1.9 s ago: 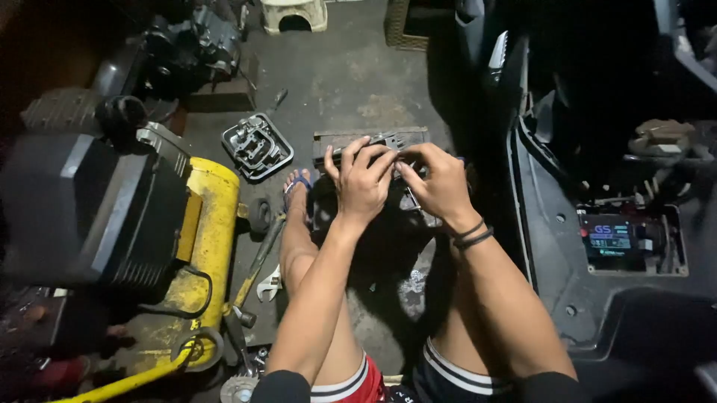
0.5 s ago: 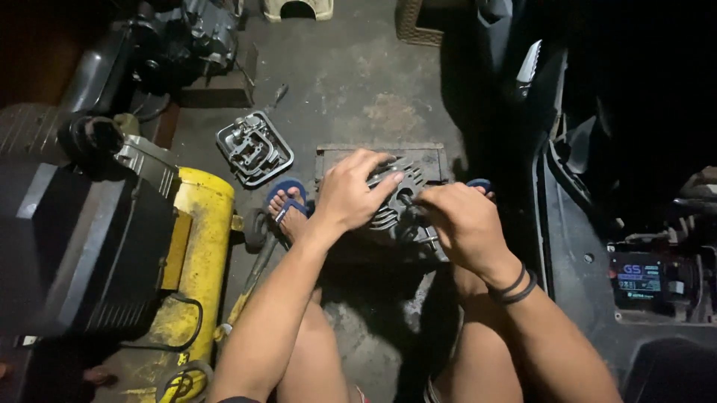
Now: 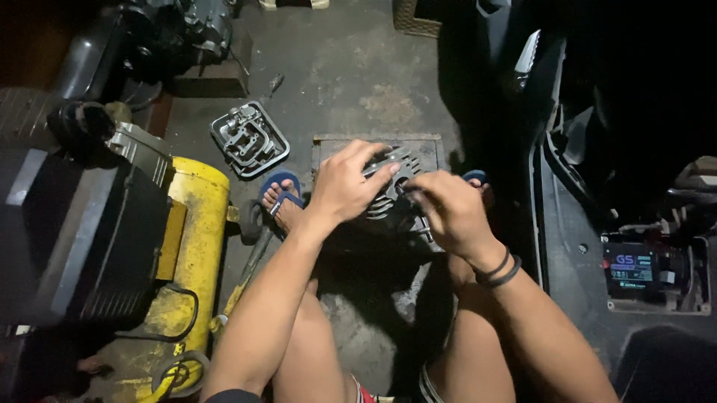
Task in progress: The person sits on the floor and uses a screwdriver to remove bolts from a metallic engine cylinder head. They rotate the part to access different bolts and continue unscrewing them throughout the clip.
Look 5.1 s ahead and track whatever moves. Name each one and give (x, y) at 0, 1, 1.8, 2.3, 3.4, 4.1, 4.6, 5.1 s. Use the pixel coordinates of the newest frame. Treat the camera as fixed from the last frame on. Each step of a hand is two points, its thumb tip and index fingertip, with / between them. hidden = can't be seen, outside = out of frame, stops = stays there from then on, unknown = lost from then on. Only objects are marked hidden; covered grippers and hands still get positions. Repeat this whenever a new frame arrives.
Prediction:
small metal screwdriver: (408, 191) (409, 191) (413, 180) (414, 180) (419, 180) stops
right hand: (413, 193)/(406, 184) (417, 196)/(410, 186) (422, 190)/(417, 176) (423, 185)/(420, 175) stops

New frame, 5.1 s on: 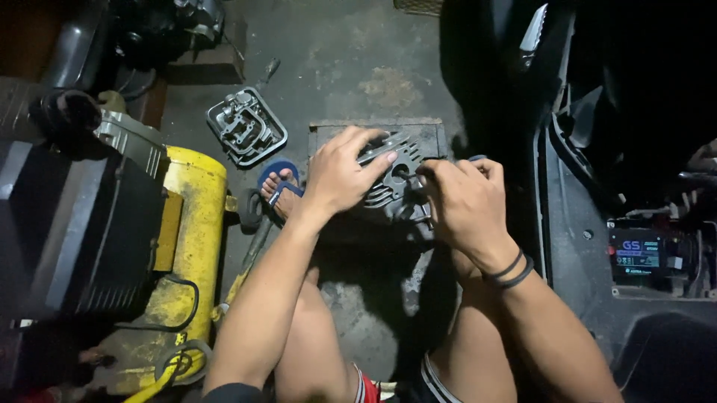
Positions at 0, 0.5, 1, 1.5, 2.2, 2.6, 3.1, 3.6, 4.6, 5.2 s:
small metal screwdriver: (417, 172) (411, 169) (411, 173) (429, 174) (423, 184) (431, 184) (427, 184) (422, 184) (426, 181) (419, 179)
left hand: (393, 159)/(385, 136) (392, 159)/(386, 137) (392, 159)/(383, 136) (391, 158)/(382, 136) (393, 158)/(383, 135) (420, 192)/(416, 167) (416, 175)/(415, 167) (419, 183)/(411, 176) (418, 183)/(415, 175) (386, 153)/(383, 127)
right hand: (420, 177)/(419, 162) (414, 176)/(412, 160) (422, 184)/(418, 163) (448, 175)/(445, 164) (437, 176)/(457, 201) (447, 170)/(454, 211) (431, 184)/(439, 173) (433, 185)/(450, 195) (424, 187)/(439, 176) (430, 186)/(430, 175)

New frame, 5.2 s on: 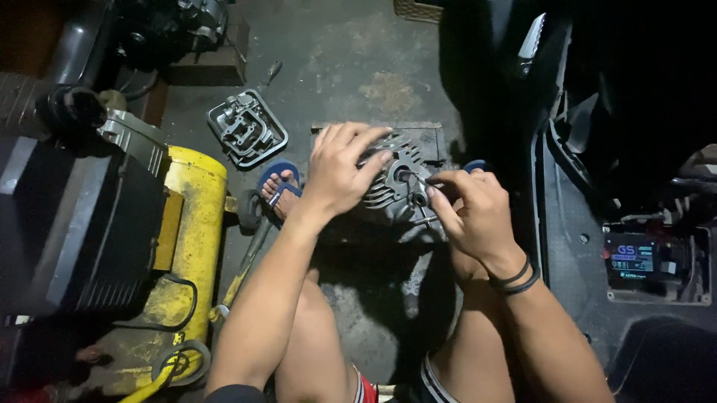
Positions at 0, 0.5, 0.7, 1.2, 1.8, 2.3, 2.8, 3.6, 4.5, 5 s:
small metal screwdriver: (421, 182) (418, 186) (419, 183) (420, 182) (413, 180) (407, 179) (412, 179) (413, 181) (406, 182) (415, 175)
left hand: (389, 155)/(387, 130) (389, 160)/(385, 141) (388, 158)/(386, 140) (389, 160)/(384, 140) (390, 158)/(386, 137) (388, 153)/(372, 137) stops
right hand: (432, 190)/(432, 179) (424, 192)/(424, 181) (427, 186)/(424, 171) (429, 185)/(422, 175) (414, 186)/(410, 178) (411, 187)/(407, 173) (410, 185)/(415, 175) (421, 190)/(437, 185) (413, 188)/(430, 201) (427, 180)/(443, 193)

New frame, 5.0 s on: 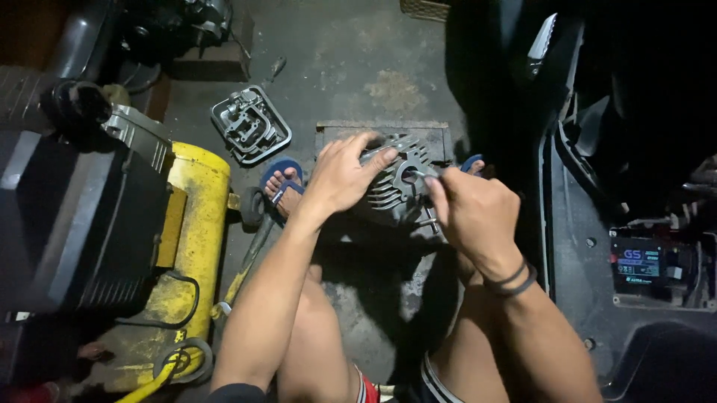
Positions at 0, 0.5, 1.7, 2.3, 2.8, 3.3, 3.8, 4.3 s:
right hand: (431, 180)/(448, 193) (436, 178)/(442, 186) (427, 178)/(419, 184) (431, 180)/(419, 183) (439, 177)/(427, 179) stops

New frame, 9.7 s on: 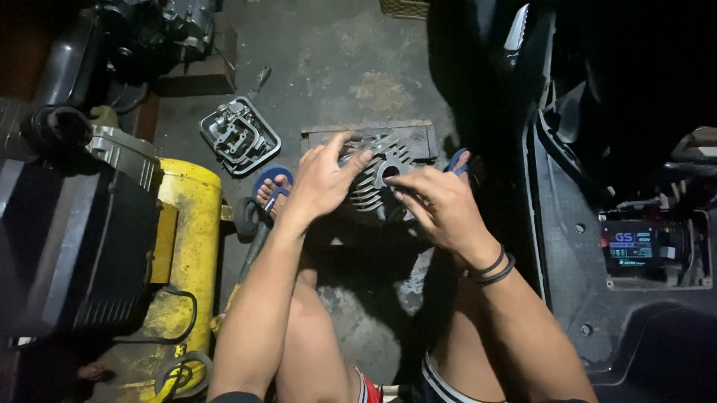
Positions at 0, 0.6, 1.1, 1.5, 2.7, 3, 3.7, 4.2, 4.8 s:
right hand: (398, 195)/(391, 181) (396, 189)/(393, 184) (401, 184)/(392, 175) (402, 188)/(394, 177) (398, 181)/(393, 177) (398, 179)/(397, 176) (408, 180)/(410, 171) (406, 181)/(403, 172) (389, 186)/(387, 184)

